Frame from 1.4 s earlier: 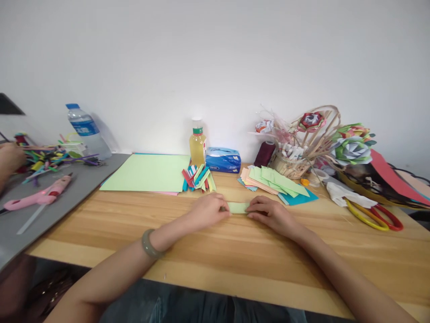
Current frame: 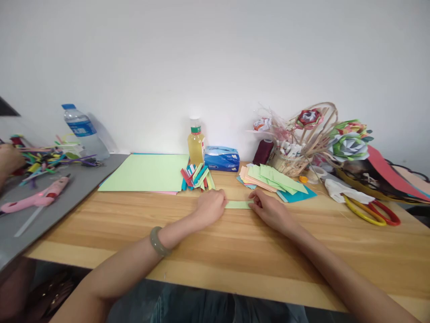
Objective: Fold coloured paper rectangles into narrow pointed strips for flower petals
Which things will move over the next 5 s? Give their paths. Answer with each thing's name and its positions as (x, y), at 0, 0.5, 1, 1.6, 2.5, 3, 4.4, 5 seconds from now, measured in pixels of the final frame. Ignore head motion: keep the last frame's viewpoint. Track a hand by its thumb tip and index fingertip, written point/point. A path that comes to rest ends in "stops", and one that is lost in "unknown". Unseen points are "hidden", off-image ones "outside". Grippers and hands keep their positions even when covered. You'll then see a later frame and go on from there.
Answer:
left hand: (224, 199)/(223, 202) (224, 199)/(222, 201) (222, 202)/(222, 200) (221, 200)/(222, 203) (230, 212)/(248, 213) (226, 215)/(241, 214) (216, 229)/(223, 213) (232, 221)/(239, 208)
right hand: (252, 204)/(250, 200) (252, 204)/(250, 200) (252, 204)/(249, 199) (252, 204)/(248, 198) (252, 204)/(248, 198) (252, 203)/(249, 198) (243, 247)/(247, 205) (235, 245)/(240, 207)

